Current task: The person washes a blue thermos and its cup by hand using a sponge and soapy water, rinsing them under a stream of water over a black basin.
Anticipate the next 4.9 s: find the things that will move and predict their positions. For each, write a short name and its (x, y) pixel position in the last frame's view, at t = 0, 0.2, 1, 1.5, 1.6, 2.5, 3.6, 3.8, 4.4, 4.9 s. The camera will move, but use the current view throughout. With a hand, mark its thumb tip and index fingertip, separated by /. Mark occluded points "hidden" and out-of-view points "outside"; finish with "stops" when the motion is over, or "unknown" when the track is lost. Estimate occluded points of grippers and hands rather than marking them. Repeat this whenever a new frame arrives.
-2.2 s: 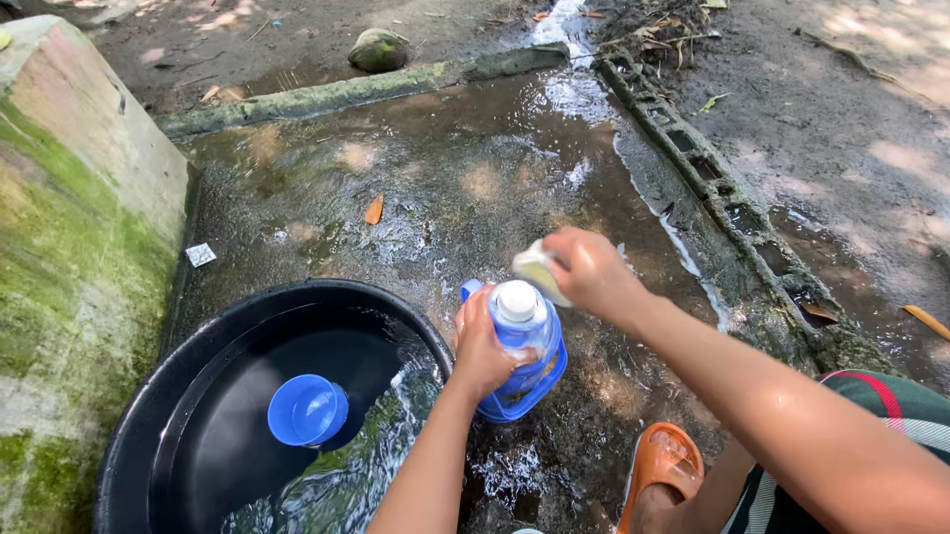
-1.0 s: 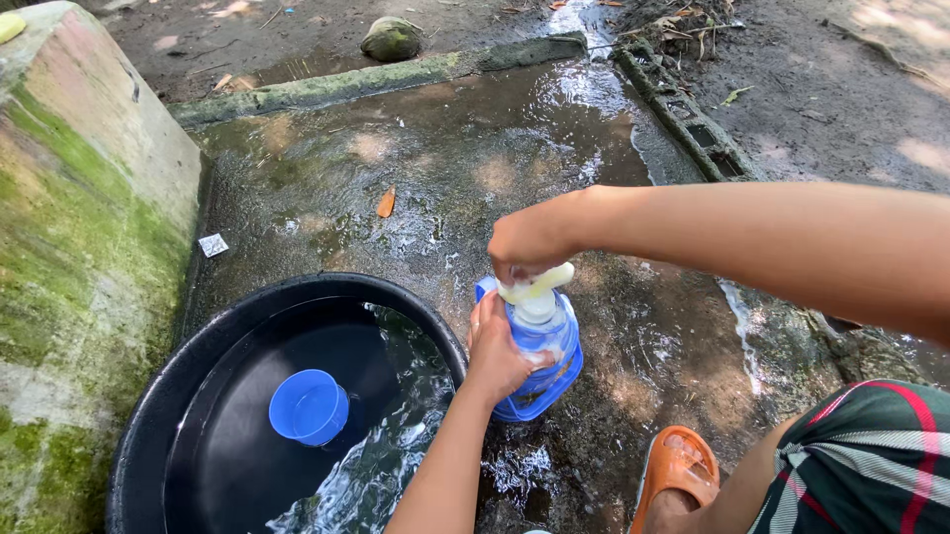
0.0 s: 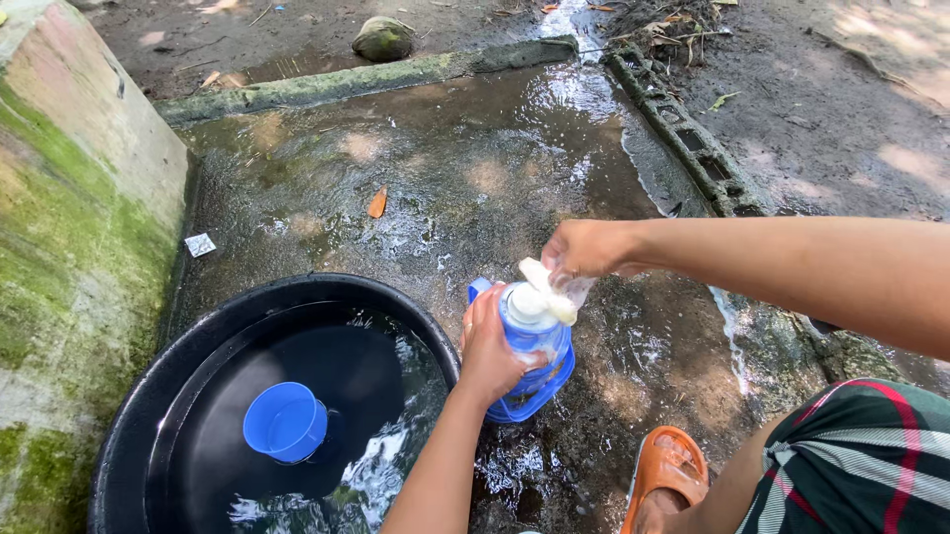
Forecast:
round pale yellow sponge: (548, 291) (549, 288) (518, 282) (534, 277) (527, 277) (549, 285) (503, 287) (502, 285) (499, 277) (512, 281)
right hand: (555, 288)/(553, 285) (558, 282)/(549, 283) (525, 281)/(508, 274) (554, 275)/(547, 284) (545, 274)/(541, 281) (557, 283)/(559, 294) (517, 280)/(500, 276) (539, 295)/(522, 278) (547, 316)/(525, 305) (538, 321)/(530, 311)

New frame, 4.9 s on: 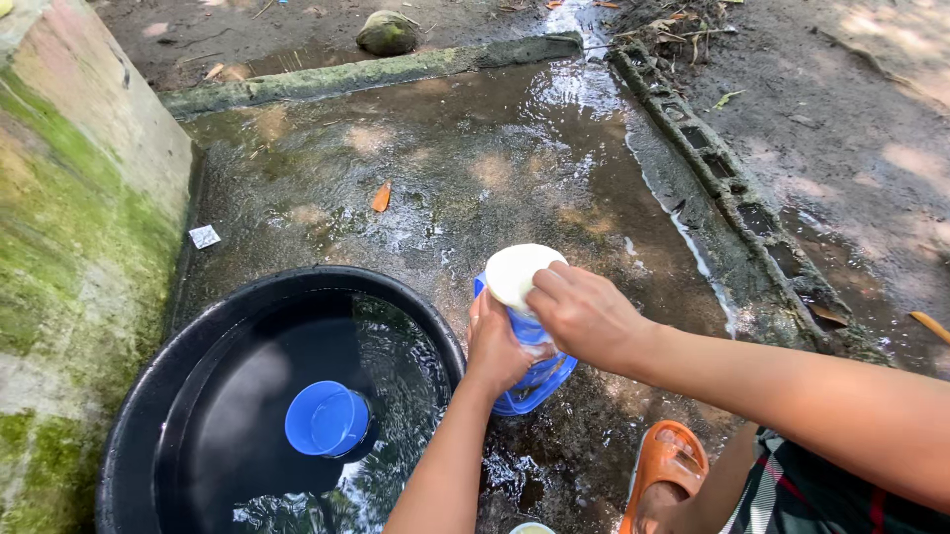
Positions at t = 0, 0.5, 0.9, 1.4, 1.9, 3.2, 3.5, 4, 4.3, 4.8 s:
blue thermos with white stopper: (533, 349) (537, 344) (535, 347) (537, 349) (522, 353) (539, 369) (537, 366) (530, 369) stops
round pale yellow sponge: (524, 276) (526, 266) (548, 270) (543, 282) (562, 319) (550, 312) (560, 323) (561, 330) (550, 308) (564, 334)
left hand: (559, 345)/(507, 273) (554, 349)/(506, 275) (554, 349)/(509, 275) (557, 341)/(512, 280) (538, 343)/(509, 283) (549, 363)/(526, 304) stops
right hand: (549, 316)/(542, 306) (547, 292)/(541, 276) (565, 299)/(564, 287) (559, 299)/(560, 287) (559, 338)/(569, 313) (562, 347)/(560, 314) (570, 349)/(567, 318) (566, 365)/(571, 331) (567, 339)/(563, 306) (575, 359)/(574, 329)

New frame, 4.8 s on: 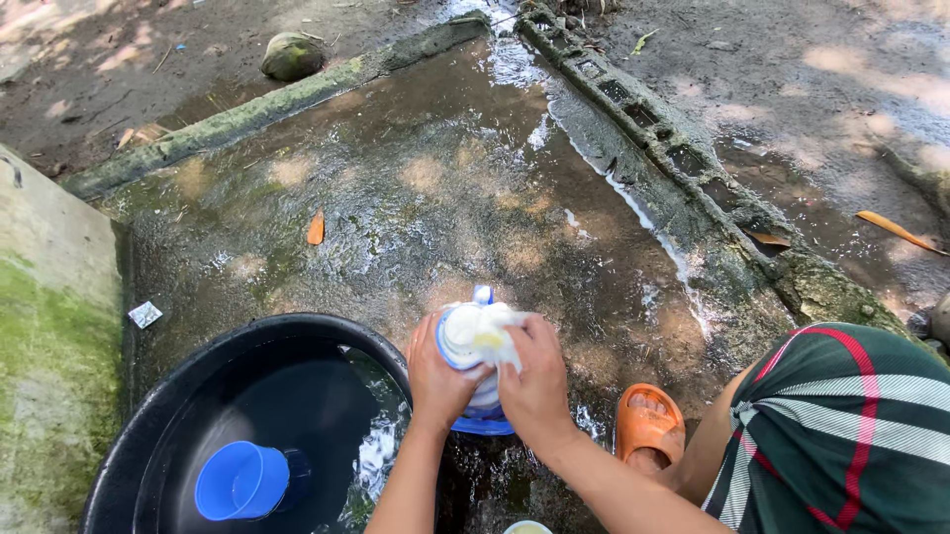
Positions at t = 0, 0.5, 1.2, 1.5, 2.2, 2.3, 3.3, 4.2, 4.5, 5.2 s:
round pale yellow sponge: (494, 337) (499, 342) (481, 312) (490, 308) (446, 317) (446, 315) (498, 300) (455, 322) (483, 339) (527, 272)
left hand: (494, 362)/(458, 312) (494, 360)/(458, 311) (495, 363)/(459, 314) (497, 358)/(459, 311) (504, 352)/(455, 302) (505, 350)/(452, 300) (506, 342)/(457, 296) (481, 326)/(461, 293) (497, 335)/(459, 299) (511, 345)/(457, 296)
right hand: (509, 359)/(503, 329) (507, 376)/(500, 345) (500, 340)/(490, 308) (502, 326)/(489, 307) (446, 323)/(436, 294) (445, 318)/(435, 292) (509, 313)/(499, 297) (483, 366)/(475, 345) (514, 375)/(501, 346) (540, 299)/(535, 271)

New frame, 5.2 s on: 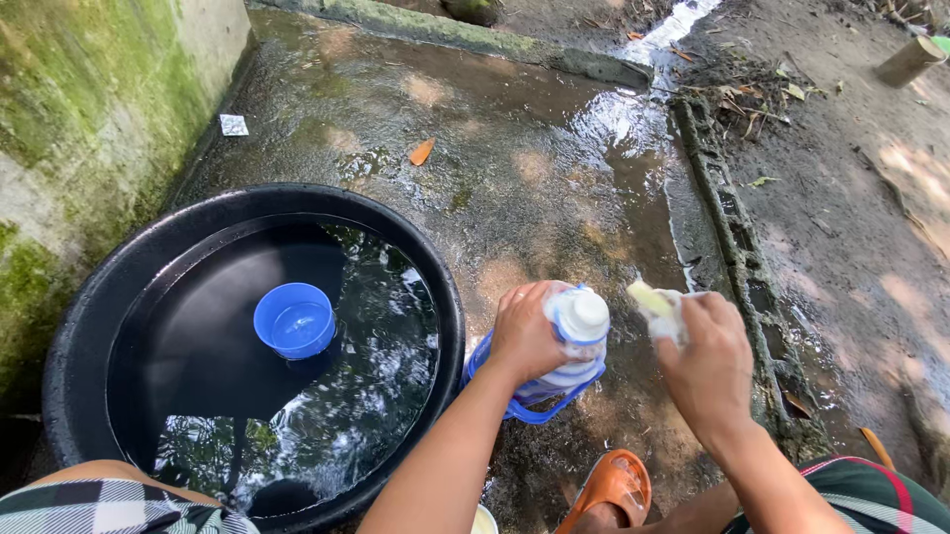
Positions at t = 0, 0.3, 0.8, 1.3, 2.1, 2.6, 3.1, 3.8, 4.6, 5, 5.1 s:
blue thermos with white stopper: (560, 360) (556, 363) (554, 363) (555, 364) (548, 361) (559, 360) (540, 325) (519, 299) (552, 321) (491, 292) (494, 292)
round pale yellow sponge: (656, 306) (610, 336) (612, 337) (608, 329) (591, 353) (583, 341) (561, 322) (544, 330) (578, 333) (595, 327) (593, 325)
left hand: (594, 357)/(569, 290) (591, 355)/(569, 292) (585, 355)/(570, 293) (585, 356)/(566, 293) (578, 356)/(560, 300) (584, 353)/(565, 297) (554, 303)/(532, 264) (528, 274)/(513, 244) (569, 280)/(540, 244) (479, 199)/(454, 197) (480, 202)/(455, 201)
right hand: (654, 334)/(663, 309) (609, 363)/(613, 337) (602, 370)/(605, 345) (608, 343)/(610, 322) (587, 387)/(594, 358) (581, 348)/(577, 328) (557, 351)/(557, 328) (541, 345)/(548, 331) (582, 348)/(582, 331) (604, 341)/(605, 326) (603, 337)/(602, 323)

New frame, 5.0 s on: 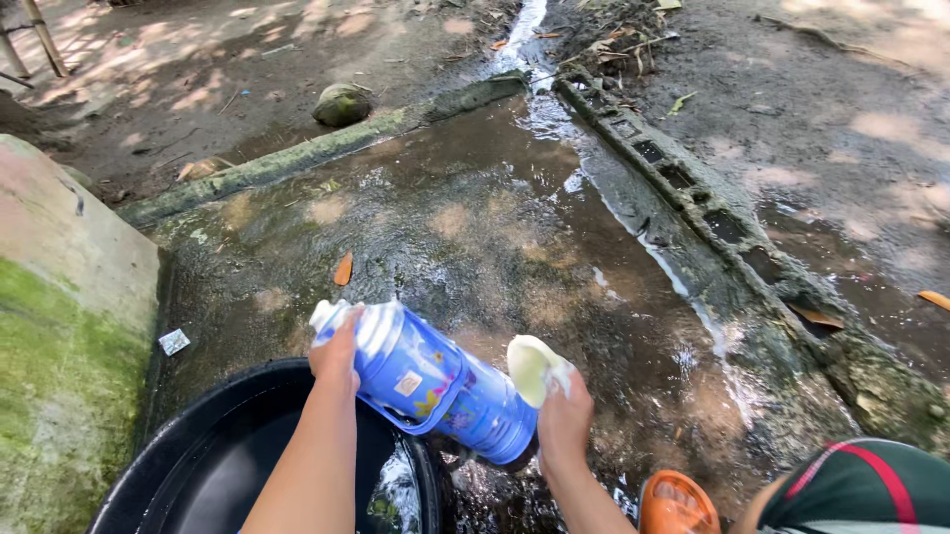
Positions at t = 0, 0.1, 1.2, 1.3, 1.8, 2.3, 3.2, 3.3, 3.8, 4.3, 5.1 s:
blue thermos with white stopper: (430, 381) (434, 380) (513, 412) (511, 413) (517, 415) (506, 418) (503, 416) (503, 416) (504, 416) (511, 418) (517, 416)
round pale yellow sponge: (536, 369) (532, 369) (554, 346) (554, 347) (567, 381) (557, 376) (553, 379) (554, 379) (555, 378) (566, 379) (559, 374)
left hand: (367, 307)/(350, 312) (370, 307)/(354, 315) (532, 414)/(497, 339) (532, 417)/(508, 343) (549, 393)/(461, 357) (538, 403)/(457, 362) (494, 388)/(458, 360) (501, 395)/(459, 361) (500, 396)/(460, 363) (516, 391)/(468, 360) (493, 375)/(472, 362)
right hand: (550, 379)/(545, 362) (546, 377)/(541, 360) (556, 357)/(548, 336) (556, 355)/(549, 336) (563, 403)/(570, 378) (555, 402)/(560, 377) (552, 405)/(557, 381) (551, 406)/(557, 380) (553, 408)/(560, 381) (561, 404)/(569, 377) (558, 404)/(559, 372)

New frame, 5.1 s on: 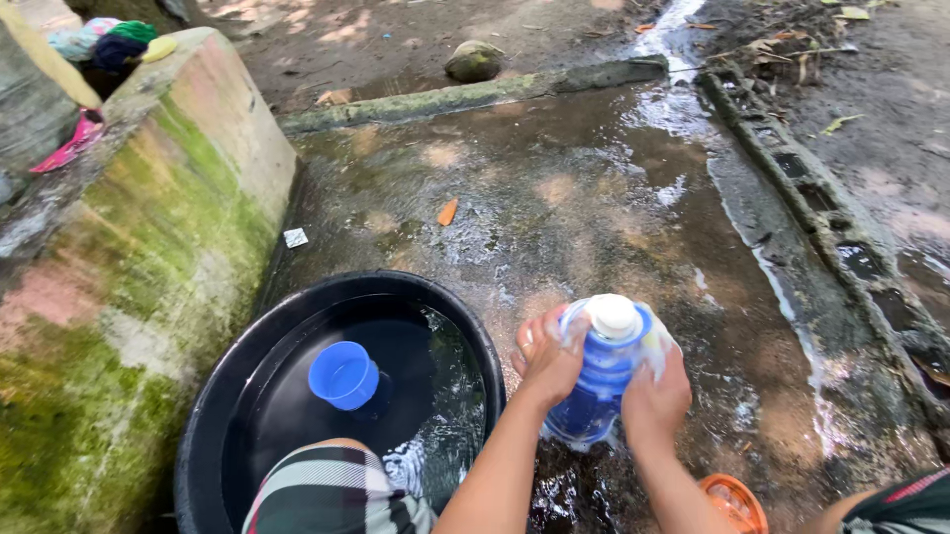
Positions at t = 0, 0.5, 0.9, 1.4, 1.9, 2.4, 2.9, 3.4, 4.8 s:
blue thermos with white stopper: (598, 368) (600, 369) (599, 368) (595, 365) (596, 363) (591, 363) (590, 363) (596, 362) (603, 322)
round pale yellow sponge: (655, 338) (660, 346) (651, 359) (653, 305) (618, 288) (639, 366) (641, 360) (632, 300) (655, 327)
left hand: (587, 323)/(565, 311) (587, 321)/(564, 309) (586, 321)/(562, 309) (583, 321)/(560, 308) (581, 321)/(559, 309) (579, 319)/(557, 307) (576, 317)/(556, 306) (579, 319)/(556, 306) (603, 349)/(554, 304)
right hand: (646, 365)/(654, 336) (653, 370)/(664, 345) (649, 393)/(658, 360) (657, 325)/(667, 305) (620, 302)/(611, 292) (631, 387)/(649, 360) (631, 379)/(651, 353) (639, 315)/(636, 298) (639, 364)/(659, 338)

